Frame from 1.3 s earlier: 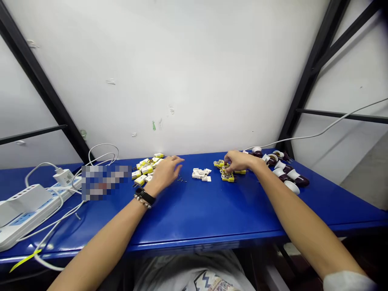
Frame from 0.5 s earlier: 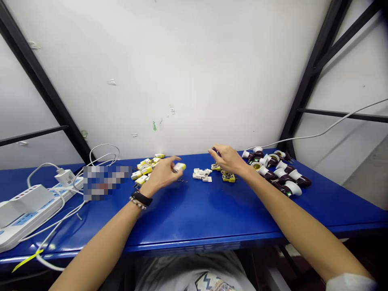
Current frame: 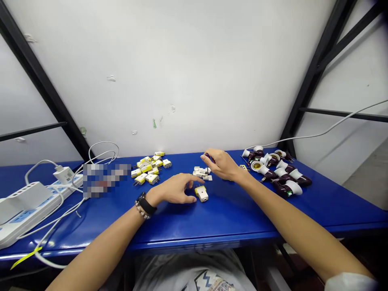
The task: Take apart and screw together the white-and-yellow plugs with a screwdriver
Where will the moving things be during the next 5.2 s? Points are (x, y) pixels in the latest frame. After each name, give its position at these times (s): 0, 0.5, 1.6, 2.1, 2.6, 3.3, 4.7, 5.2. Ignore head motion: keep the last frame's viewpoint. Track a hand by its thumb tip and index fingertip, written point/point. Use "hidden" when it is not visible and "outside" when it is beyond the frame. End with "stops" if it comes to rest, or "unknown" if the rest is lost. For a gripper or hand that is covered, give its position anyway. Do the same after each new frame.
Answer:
small purple screwdriver: (209, 159) (203, 165) (198, 171) (196, 170) (198, 170) (196, 172) (209, 155) hidden
white-and-yellow plug: (202, 193) (197, 188) stops
left hand: (198, 201)/(205, 186) (199, 194)/(190, 186) (198, 180)/(198, 184) (200, 179)/(200, 181) (203, 182)/(201, 184) (202, 183)/(199, 183) (181, 177)/(181, 176) (185, 175)/(187, 174)
right hand: (202, 156)/(206, 163) (198, 155)/(202, 163) (193, 165)/(195, 167) (194, 163)/(190, 166) (194, 163)/(187, 158) (193, 165)/(188, 164) (202, 153)/(200, 157) (197, 195)/(199, 190)

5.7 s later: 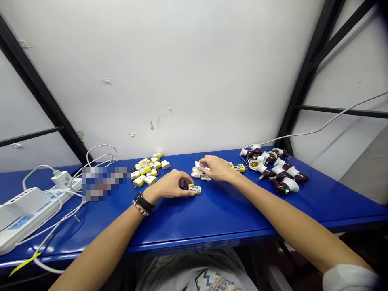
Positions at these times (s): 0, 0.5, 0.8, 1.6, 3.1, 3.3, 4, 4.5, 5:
small purple screwdriver: hidden hidden hidden (229, 150) (202, 163) (198, 169) stops
white-and-yellow plug: (195, 189) (193, 179) (197, 168) (225, 161) stops
left hand: (195, 194)/(194, 187) (193, 183)/(192, 175) (194, 176)/(194, 164) (159, 166)/(161, 162) (195, 191)/(196, 186) (195, 193)/(194, 188) (193, 191)/(196, 184) (196, 179)/(198, 183) (198, 180)/(196, 184)
right hand: (200, 168)/(199, 163) (195, 180)/(196, 179) (200, 169)/(199, 169) (224, 155)/(226, 154) (199, 151)/(201, 156) (194, 160)/(196, 163) (191, 165)/(191, 166) (192, 162)/(192, 165) (191, 161)/(191, 164)

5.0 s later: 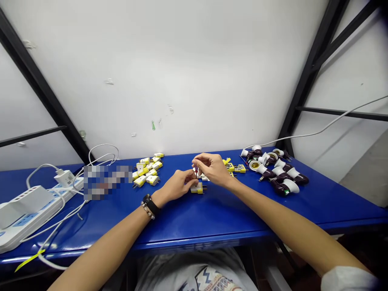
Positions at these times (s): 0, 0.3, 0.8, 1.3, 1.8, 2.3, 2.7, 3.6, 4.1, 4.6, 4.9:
small purple screwdriver: (197, 170) (197, 169) (197, 170) (198, 170) (197, 170) (198, 168) (205, 156) (204, 165) (215, 158) (225, 152) (225, 154)
white-and-yellow plug: (197, 188) (197, 188) (197, 188) (197, 188) (197, 188) (197, 189) (197, 189) (198, 190) (198, 182) (224, 161) (225, 165)
left hand: (199, 180)/(197, 184) (199, 178)/(200, 181) (201, 180)/(200, 181) (200, 179)/(198, 180) (201, 181)/(197, 181) (198, 183)/(198, 181) (190, 178)/(190, 180) (197, 196)/(196, 189) (197, 187)/(196, 182) (178, 170)/(178, 163) (163, 168)/(162, 163)
right hand: (192, 161)/(192, 164) (193, 160)/(188, 162) (191, 164)/(186, 160) (193, 163)/(189, 159) (193, 164)/(190, 163) (194, 161)/(193, 163) (205, 147)/(204, 150) (197, 171)/(198, 168) (194, 176)/(194, 177) (220, 157)/(221, 160) (223, 161)/(222, 160)

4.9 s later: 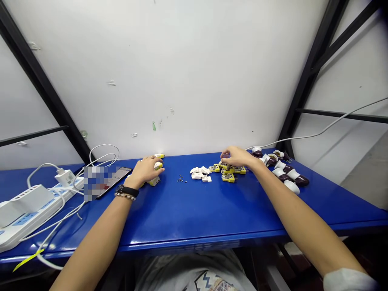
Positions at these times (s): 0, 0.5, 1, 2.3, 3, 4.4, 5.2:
small purple screwdriver: (226, 154) (222, 154) (220, 154) (201, 166) (199, 168) stops
white-and-yellow plug: hidden hidden (151, 167) (199, 188) stops
left hand: (163, 169)/(163, 163) (158, 173)/(158, 163) (157, 168)/(156, 165) (198, 192)/(195, 188) (198, 179)/(199, 185) (200, 179)/(197, 182) (202, 180)/(199, 182)
right hand: (223, 162)/(222, 161) (218, 159)/(216, 158) (216, 159)/(215, 159) (196, 159)/(198, 166) (193, 164)/(194, 164) (193, 163)/(191, 161) (193, 164)/(191, 164)

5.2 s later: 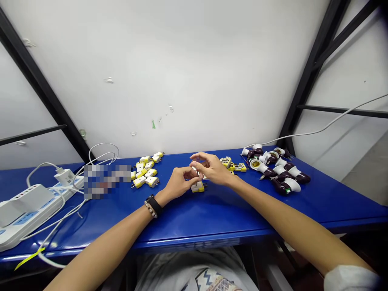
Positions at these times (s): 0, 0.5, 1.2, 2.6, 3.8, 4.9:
small purple screwdriver: (198, 169) (200, 165) (202, 172) (202, 170) (195, 168) (197, 161)
white plug cover: hidden hidden hidden (182, 171) (180, 172) (180, 162)
left hand: (202, 178)/(199, 180) (198, 173)/(197, 172) (197, 190)/(198, 185) (182, 170)/(181, 172) (179, 171)/(179, 174) (178, 161)/(178, 162)
right hand: (193, 162)/(191, 163) (194, 159)/(193, 163) (196, 185)/(203, 182) (194, 175)/(203, 178) (194, 168)/(190, 169) (199, 161)/(194, 163)

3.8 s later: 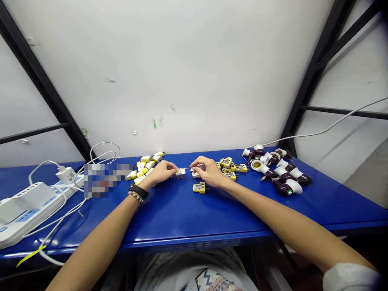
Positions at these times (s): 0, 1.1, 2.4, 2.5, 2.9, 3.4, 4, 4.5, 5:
small purple screwdriver: (196, 167) (197, 160) (225, 149) (225, 149) (226, 150) (225, 139) (218, 142) (216, 141) (200, 165)
white-and-yellow plug: (199, 188) (199, 188) (220, 159) (221, 159) (225, 159) stops
white-and-yellow plug: hidden hidden hidden hidden hidden hidden (151, 163) (158, 155) (199, 187)
white plug cover: (181, 171) (180, 162) (194, 168) stops
left hand: (180, 171)/(180, 174) (178, 160)/(178, 161) (172, 161)/(173, 158) (170, 160)/(170, 158) (162, 158)/(162, 155) (154, 164)/(154, 160) (155, 163)/(152, 162) (163, 159)/(162, 152) (198, 191)/(202, 186)
right hand: (194, 167)/(191, 169) (199, 161)/(194, 162) (213, 161)/(219, 159) unknown

